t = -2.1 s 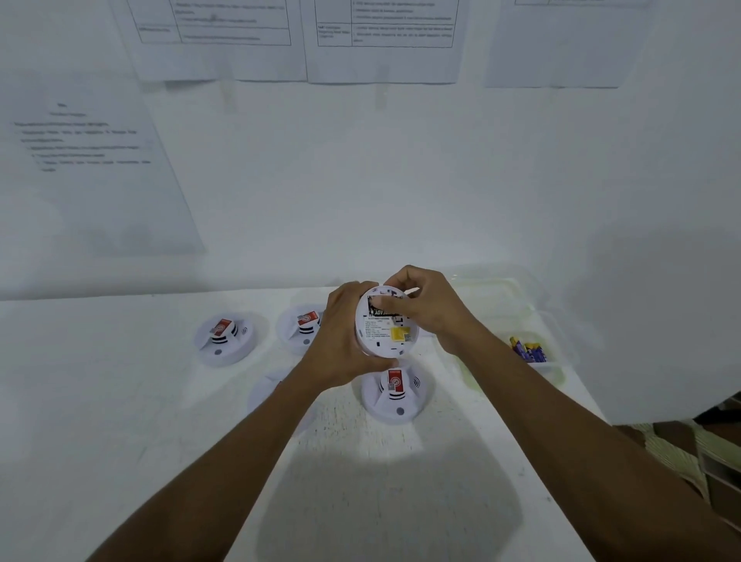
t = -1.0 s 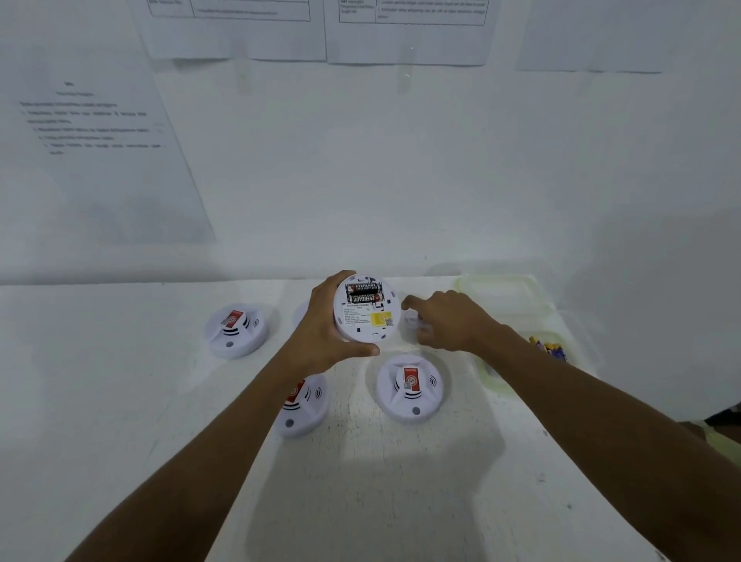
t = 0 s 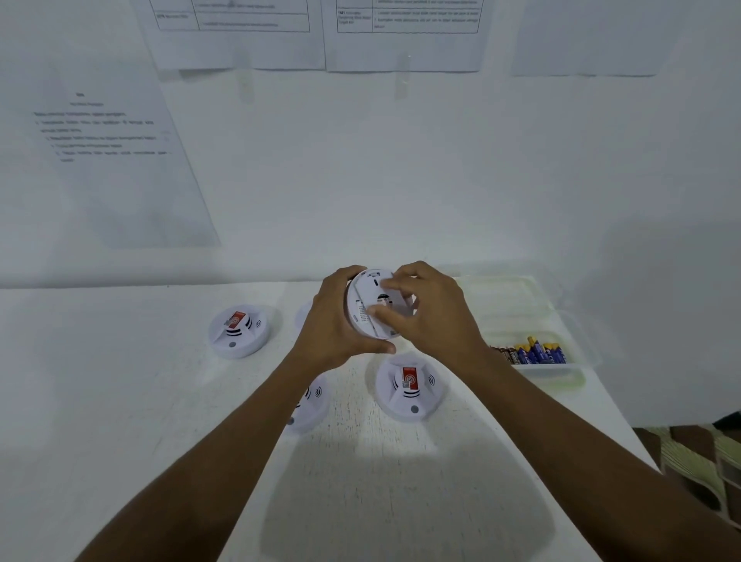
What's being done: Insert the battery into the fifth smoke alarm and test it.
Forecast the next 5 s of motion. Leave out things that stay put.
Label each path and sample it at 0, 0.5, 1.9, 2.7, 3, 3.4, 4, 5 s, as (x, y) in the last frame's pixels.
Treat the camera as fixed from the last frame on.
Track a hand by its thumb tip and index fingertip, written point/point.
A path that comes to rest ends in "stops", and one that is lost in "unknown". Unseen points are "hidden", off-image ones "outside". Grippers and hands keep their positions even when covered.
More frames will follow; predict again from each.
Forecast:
round white smoke alarm: (373, 305) (373, 306) (376, 305) (374, 308) (373, 308) (373, 303) (378, 300) (400, 320)
left hand: (398, 345)/(369, 275) (399, 343)/(368, 276) (403, 333)/(370, 276) (397, 339)/(368, 276) (398, 340)/(365, 276) (399, 322)/(363, 276) (409, 337)/(376, 267) (387, 328)/(382, 288)
right hand: (371, 307)/(382, 283) (359, 298)/(382, 274) (364, 282)/(393, 288) (376, 311)/(387, 277) (369, 306)/(389, 284) (367, 280)/(391, 282) (382, 284)/(384, 276) (401, 342)/(416, 296)

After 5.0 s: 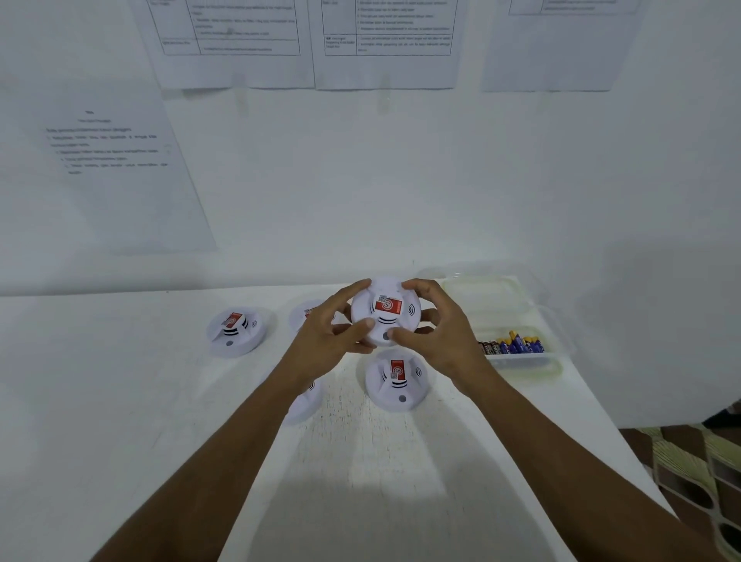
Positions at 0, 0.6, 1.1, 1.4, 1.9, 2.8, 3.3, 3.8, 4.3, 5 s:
round white smoke alarm: (386, 312) (387, 320) (386, 323) (388, 325) (390, 329) (390, 326) (390, 323) (389, 316) (391, 307) (389, 305)
left hand: (373, 319)/(368, 283) (375, 328)/(368, 293) (372, 332)/(366, 296) (373, 335)/(367, 299) (376, 337)/(373, 304) (378, 333)/(374, 303) (379, 329)/(373, 302) (381, 325)/(375, 295) (383, 318)/(378, 286) (383, 315)/(379, 283)
right hand: (386, 331)/(400, 290) (387, 340)/(400, 296) (386, 343)/(399, 299) (393, 340)/(402, 301) (406, 336)/(407, 308) (405, 330)/(404, 305) (405, 327)/(405, 303) (403, 321)/(403, 297) (401, 318)/(402, 290) (397, 316)/(399, 288)

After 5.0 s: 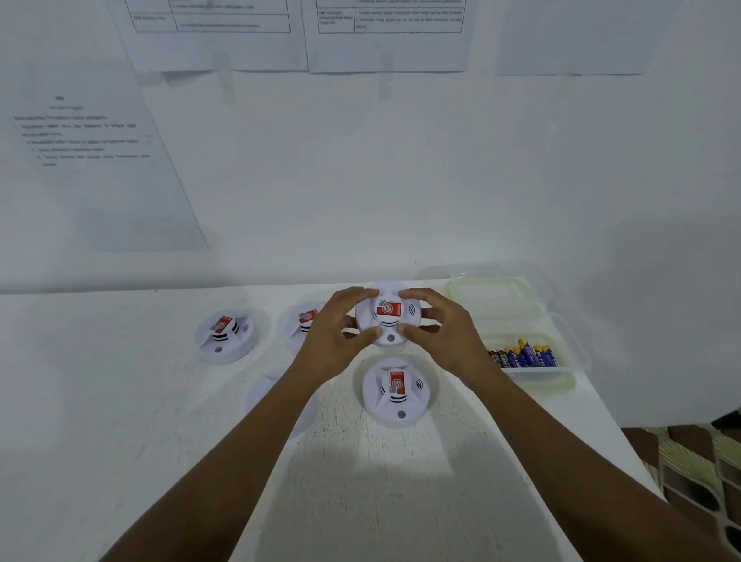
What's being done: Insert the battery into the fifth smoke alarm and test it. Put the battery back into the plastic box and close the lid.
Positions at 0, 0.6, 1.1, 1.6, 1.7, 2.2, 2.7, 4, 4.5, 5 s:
clear plastic box of batteries: (521, 353) (521, 353) (521, 353) (518, 354) (517, 355) (499, 353) (519, 364) (527, 366) stops
clear lid with green rim: (524, 370) (524, 370) (524, 370) (524, 370) (524, 370) (532, 372) (701, 319) (526, 350) stops
left hand: (382, 325)/(378, 291) (386, 325)/(383, 299) (391, 312)/(380, 289) (519, 381)/(488, 310) (519, 381)/(488, 311) (498, 382)/(462, 311) (517, 391)/(484, 321) (485, 362)/(465, 325) (484, 360)/(461, 325) (523, 392)/(487, 320)
right hand: (397, 326)/(400, 295) (399, 321)/(398, 301) (413, 312)/(405, 294) (581, 349)/(573, 338) (586, 346)/(576, 337) (569, 368)/(581, 350) outside (578, 342)/(581, 317) (580, 340)/(580, 320) (549, 394)/(547, 314)

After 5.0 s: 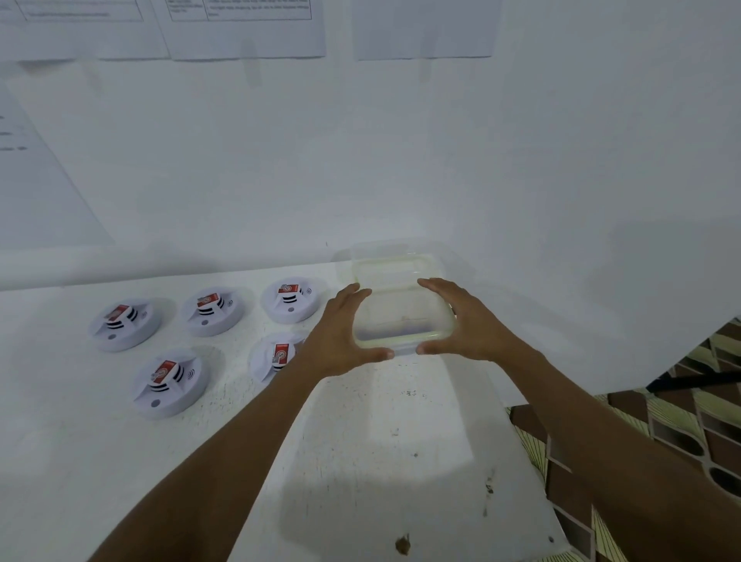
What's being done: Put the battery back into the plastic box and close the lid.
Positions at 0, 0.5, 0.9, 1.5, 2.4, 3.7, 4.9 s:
clear lid with green rim: (397, 273) (397, 273) (397, 273) (397, 273) (461, 224) (388, 257) (389, 260)
left hand: (394, 351)/(369, 289) (391, 307)/(367, 281) (375, 300)/(364, 283) (383, 263)/(353, 229) (383, 282)/(354, 232) (353, 267)/(338, 245) (356, 267)/(345, 245)
right hand: (416, 351)/(420, 280) (413, 304)/(418, 276) (414, 298)/(420, 286) (456, 255)/(457, 249) (509, 211)/(523, 192) (432, 255)/(436, 239) (429, 257)/(431, 240)

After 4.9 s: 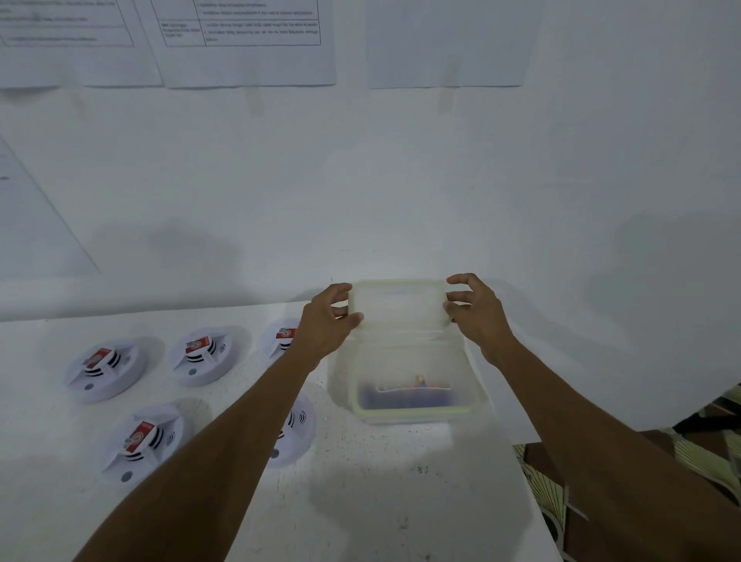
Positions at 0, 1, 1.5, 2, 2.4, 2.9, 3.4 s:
clear plastic box of batteries: (410, 384) (410, 384) (410, 384) (410, 384) (412, 386) (414, 367) (400, 381)
clear lid with green rim: (412, 375) (412, 375) (412, 375) (412, 375) (412, 379) (414, 359) (401, 371)
left hand: (362, 312)/(351, 286) (386, 285)/(370, 270) (374, 283)/(371, 273) (378, 300)/(367, 281) (380, 376)/(374, 348) (387, 350)/(377, 327) (244, 430)/(234, 388)
right hand: (445, 301)/(447, 283) (416, 278)/(419, 259) (416, 281)/(421, 268) (446, 289)/(448, 274) (440, 366)/(436, 354) (443, 347)/(443, 333) (314, 421)/(312, 402)

